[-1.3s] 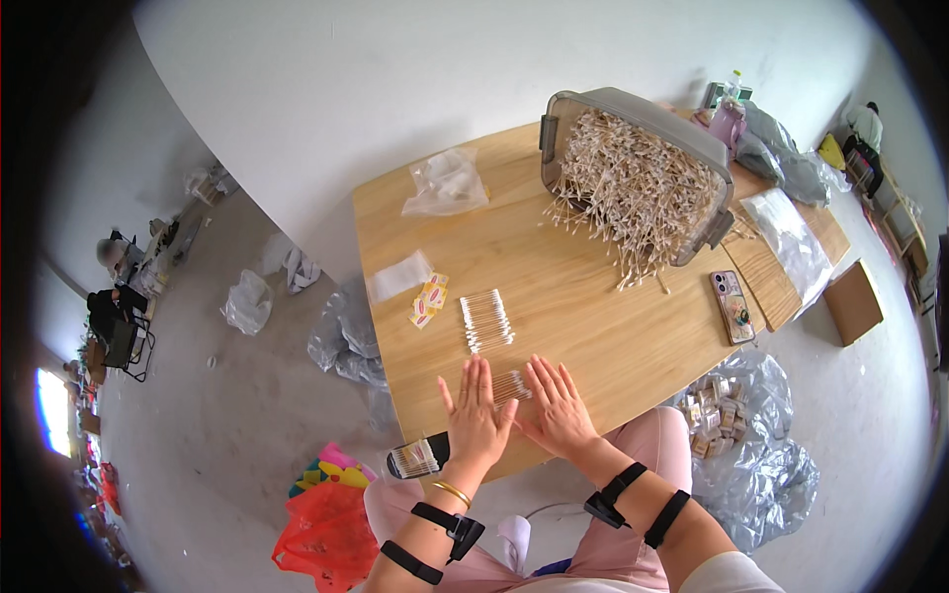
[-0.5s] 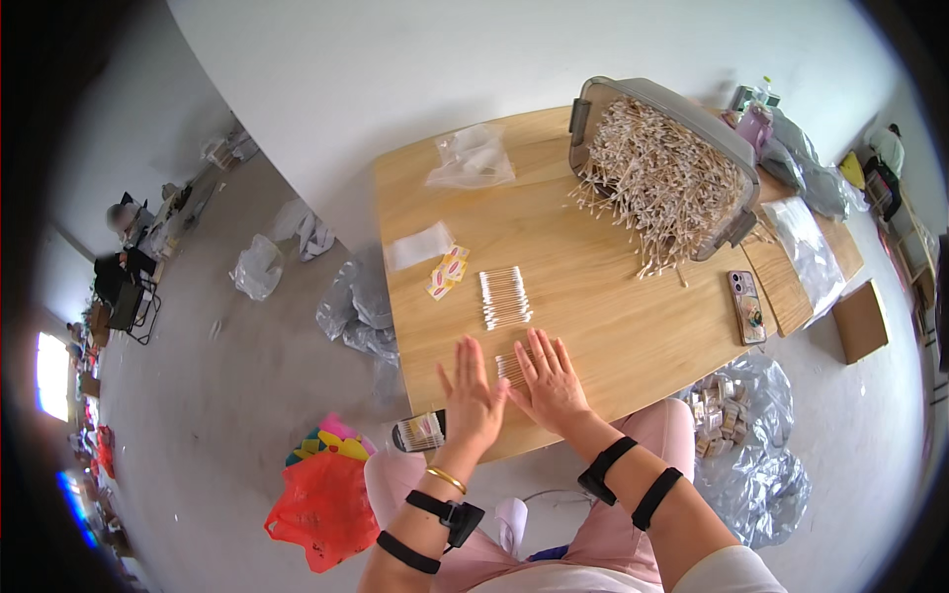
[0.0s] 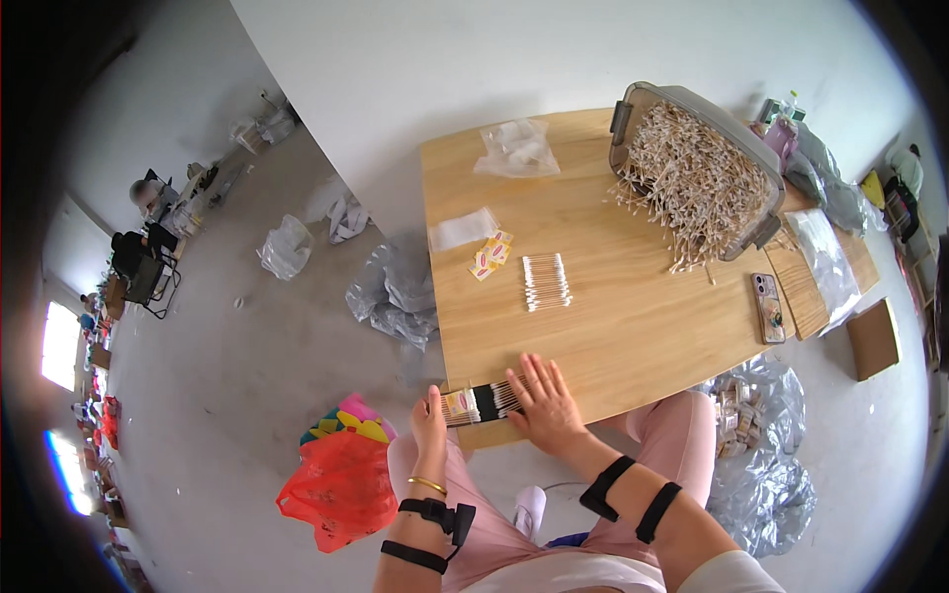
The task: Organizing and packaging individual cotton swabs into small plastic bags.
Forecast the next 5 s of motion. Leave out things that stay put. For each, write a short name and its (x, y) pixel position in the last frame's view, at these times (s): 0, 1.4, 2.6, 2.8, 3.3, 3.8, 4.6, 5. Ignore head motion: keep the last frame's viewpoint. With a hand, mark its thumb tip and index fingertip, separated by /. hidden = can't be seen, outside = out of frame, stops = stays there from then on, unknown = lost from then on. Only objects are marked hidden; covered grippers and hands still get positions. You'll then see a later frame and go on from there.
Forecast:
row of wooden cotton swabs: (503, 394) (476, 404) hidden hidden hidden hidden hidden hidden
row of wooden cotton swabs: (547, 291) (547, 291) (547, 291) (542, 289) (547, 296) (556, 318) (554, 324) (542, 325)
left hand: (435, 386)/(439, 400) (432, 386)/(440, 401) (554, 362)/(539, 332) (561, 336)/(542, 302) (567, 329)/(543, 290) (571, 356)/(545, 314) (548, 348)/(512, 308) (554, 345)/(516, 308)
right hand: (509, 411)/(512, 368) (477, 434)/(494, 379) (561, 297)/(550, 285) (558, 294)/(548, 286) (561, 293)/(550, 288) (597, 340)/(593, 313) (551, 353)/(572, 306) (537, 354)/(554, 308)

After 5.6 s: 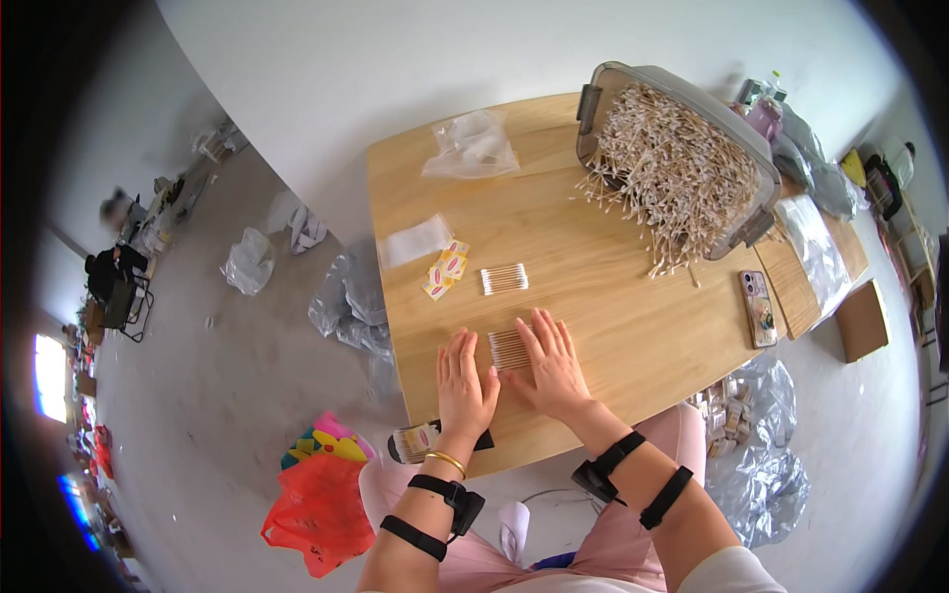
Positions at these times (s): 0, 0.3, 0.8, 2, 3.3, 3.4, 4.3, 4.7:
left hand: (494, 371)/(473, 332) (513, 372)/(497, 335) (515, 370)/(484, 332) (513, 413)/(493, 378) unknown
right hand: (508, 370)/(522, 320) (523, 343)/(517, 324) (526, 358)/(519, 331) (503, 378)/(519, 324) stops

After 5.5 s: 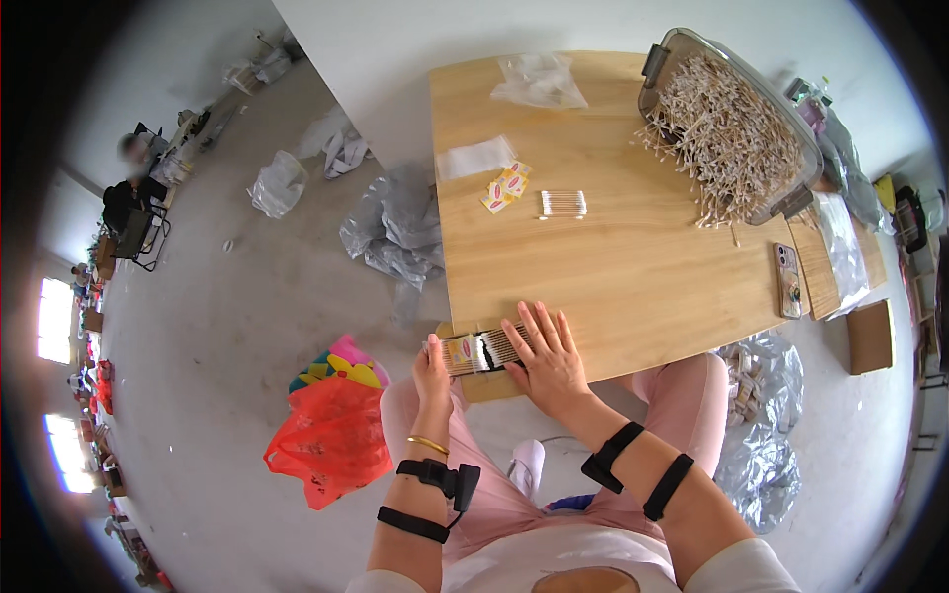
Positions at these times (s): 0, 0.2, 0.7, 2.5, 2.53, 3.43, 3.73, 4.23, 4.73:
row of wooden cotton swabs: (504, 345) (479, 350) hidden hidden hidden hidden hidden hidden hidden
small row of wooden cotton swabs: (564, 203) (564, 203) (564, 203) (549, 264) (551, 265) (562, 294) (563, 306) (564, 300) (551, 307)
left hand: (430, 333)/(448, 349) (422, 333)/(444, 345) (430, 333)/(439, 348) (565, 321)/(548, 282) (567, 314)/(546, 271) (574, 332)/(542, 283) (579, 346)/(543, 295) (583, 340)/(558, 289) (558, 331)/(514, 288)
right hand: (507, 367)/(508, 319) (474, 379)/(487, 322) (468, 382)/(492, 320) (560, 258)/(561, 256) (559, 262)/(561, 260) (615, 291)/(608, 288) (608, 335)/(601, 323) (604, 341)/(601, 323) (549, 335)/(567, 281)

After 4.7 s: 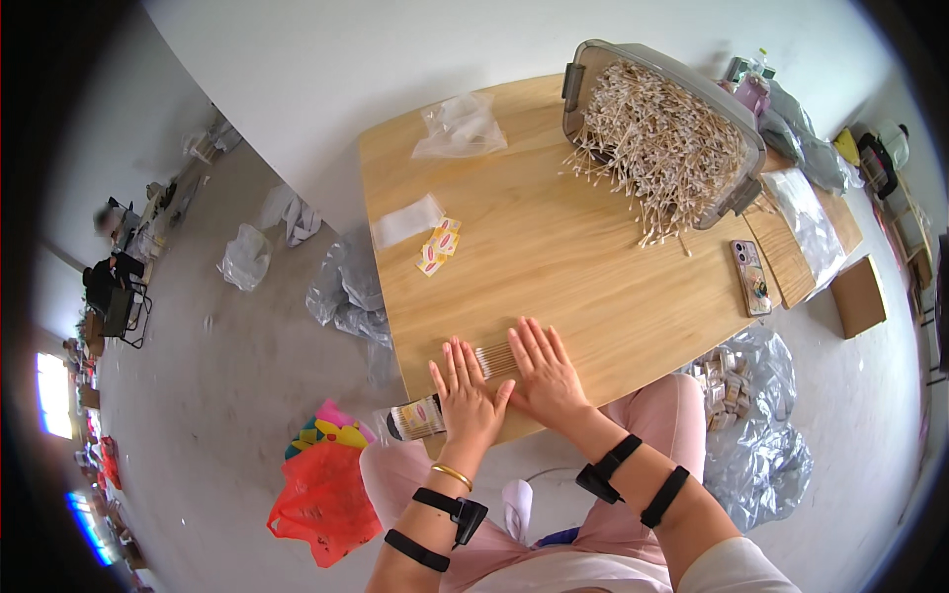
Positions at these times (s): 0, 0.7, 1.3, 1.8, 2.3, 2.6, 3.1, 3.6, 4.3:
left hand: (510, 380)/(462, 344) (504, 383)/(484, 345) (504, 385)/(481, 347) (510, 383)/(485, 345) (514, 382)/(488, 344) (514, 383)/(481, 343) (514, 383)/(477, 343) (513, 381)/(481, 344) (514, 379)/(465, 343)
right hand: (502, 385)/(512, 329) (536, 344)/(541, 302) (629, 238)/(627, 229) (492, 334)/(490, 329) (504, 334)/(500, 329) (507, 332)/(504, 331) (507, 340)/(497, 323) (521, 381)/(518, 340) (497, 389)/(508, 335)

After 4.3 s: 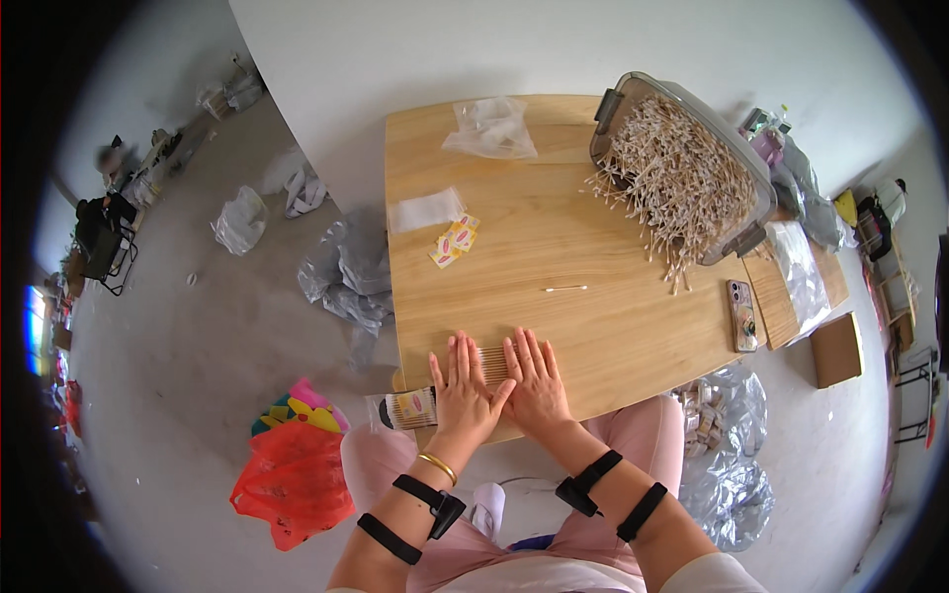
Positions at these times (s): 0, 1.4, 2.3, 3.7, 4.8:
small clear plastic bag with yellow label: (409, 409) (411, 404) (421, 401) (404, 403) (367, 411)
small row of wooden cotton swabs: (494, 365) (450, 396) hidden hidden hidden
left hand: (513, 381)/(469, 339) (371, 379)/(385, 400) (389, 376)/(399, 391) (411, 394)/(409, 392) (372, 406)/(374, 400)
right hand: (493, 389)/(512, 338) (445, 424)/(466, 369) (435, 446)/(454, 391) (454, 409)/(444, 396) (405, 408)/(400, 402)

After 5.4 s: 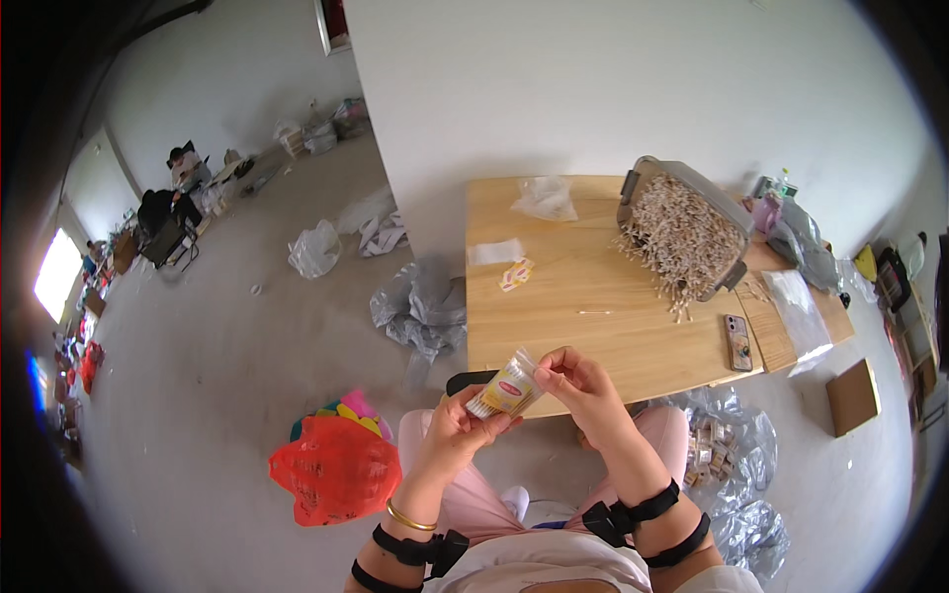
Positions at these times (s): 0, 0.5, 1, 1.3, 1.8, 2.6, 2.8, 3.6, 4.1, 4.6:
small clear plastic bag with yellow label: (506, 388) (564, 404) (596, 430) (596, 442) (596, 431) (598, 421) (600, 416) (586, 407) (575, 398) (578, 407)
left hand: (505, 415)/(505, 392) (551, 434)/(550, 406) (582, 444)/(578, 406) (587, 429)/(585, 408) (588, 414)/(588, 404) (585, 402)/(589, 393) (589, 399)/(591, 392) (574, 388)/(563, 390) (569, 385)/(558, 387) (577, 396)/(565, 397)
right hand: (538, 370)/(539, 372) (608, 406)/(612, 399) (630, 421)/(631, 408) (625, 427)/(630, 415) (617, 414)/(619, 398) (610, 410)/(618, 396) (610, 405)/(618, 393) (601, 389)/(606, 388) (586, 382)/(589, 385) (586, 394)/(595, 402)

